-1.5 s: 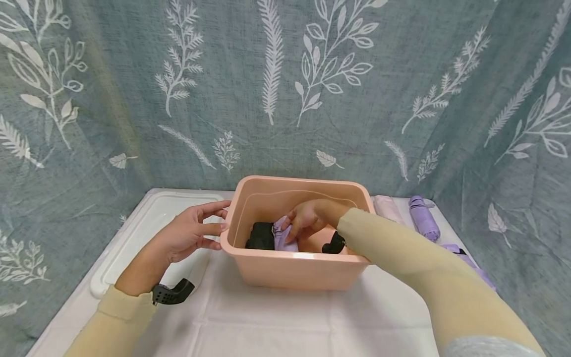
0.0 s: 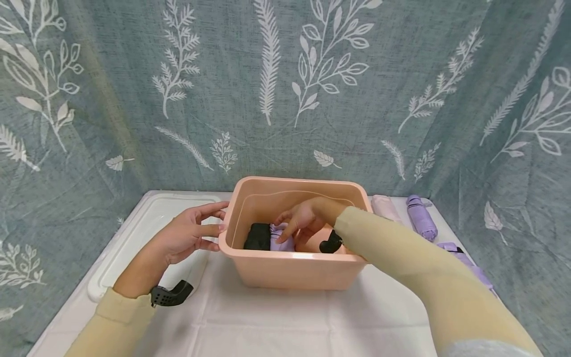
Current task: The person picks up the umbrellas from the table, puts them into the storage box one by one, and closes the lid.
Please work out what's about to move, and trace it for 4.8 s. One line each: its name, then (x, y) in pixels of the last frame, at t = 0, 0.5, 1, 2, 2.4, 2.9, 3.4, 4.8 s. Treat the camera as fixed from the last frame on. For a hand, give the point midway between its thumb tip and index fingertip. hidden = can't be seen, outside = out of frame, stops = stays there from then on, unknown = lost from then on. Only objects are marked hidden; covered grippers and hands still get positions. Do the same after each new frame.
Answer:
right hand: (265, 233) (275, 220) (286, 208) (341, 198) (372, 207) (411, 219) (435, 237) (449, 259)

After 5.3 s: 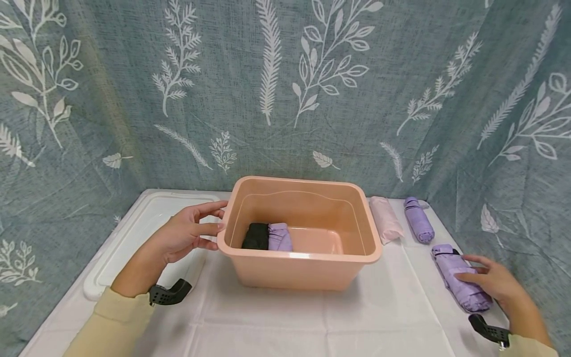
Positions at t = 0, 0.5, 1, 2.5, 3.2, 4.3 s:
thick lavender folded umbrella with black trim: (459, 278) (458, 278) (456, 276) (436, 265) (425, 250) (410, 227)
right hand: (442, 263) (440, 262) (436, 259) (412, 251) (406, 240) (392, 221)

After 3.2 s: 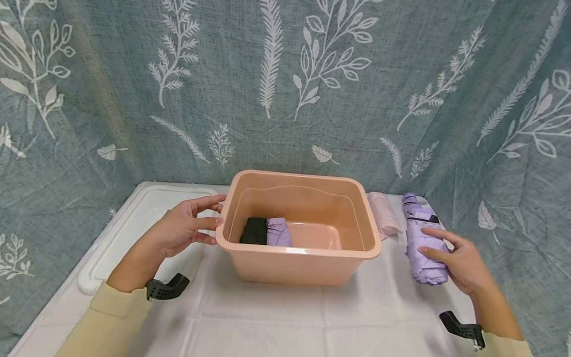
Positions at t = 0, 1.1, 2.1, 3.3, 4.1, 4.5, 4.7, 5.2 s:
thick lavender folded umbrella with black trim: (426, 247) (412, 225) (395, 209) (348, 202) (331, 193) (323, 197) (319, 199) (308, 209)
right hand: (405, 237) (392, 218) (376, 198) (330, 190) (311, 181) (302, 188) (298, 190) (287, 199)

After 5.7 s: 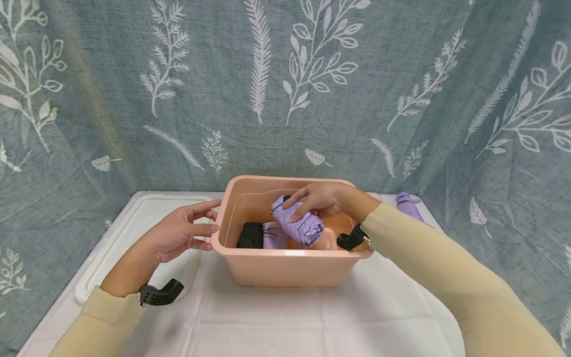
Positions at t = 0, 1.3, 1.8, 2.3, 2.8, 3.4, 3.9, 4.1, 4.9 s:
thick lavender folded umbrella with black trim: (297, 220) (290, 233) (295, 235) stops
right hand: (275, 213) (273, 233) (279, 240) (283, 240) (280, 232) (289, 214) (299, 203) (307, 198) (354, 182)

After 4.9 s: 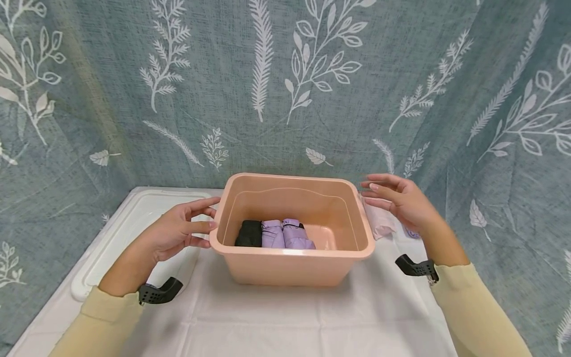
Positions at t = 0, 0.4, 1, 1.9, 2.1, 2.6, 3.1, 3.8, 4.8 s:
right hand: (354, 183) (378, 186) (397, 196) (395, 203) stops

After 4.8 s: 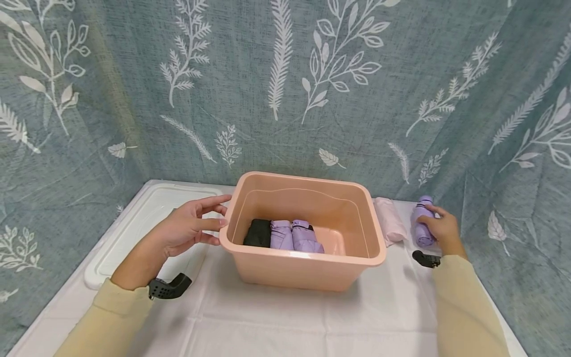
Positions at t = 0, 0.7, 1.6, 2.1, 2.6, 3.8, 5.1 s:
slim lavender folded umbrella: (424, 221) (424, 221) (421, 217) (422, 212) (420, 209) (406, 199) (356, 197)
right hand: (407, 211) (408, 207) (401, 204) (402, 201) (403, 198) (391, 187) (341, 183)

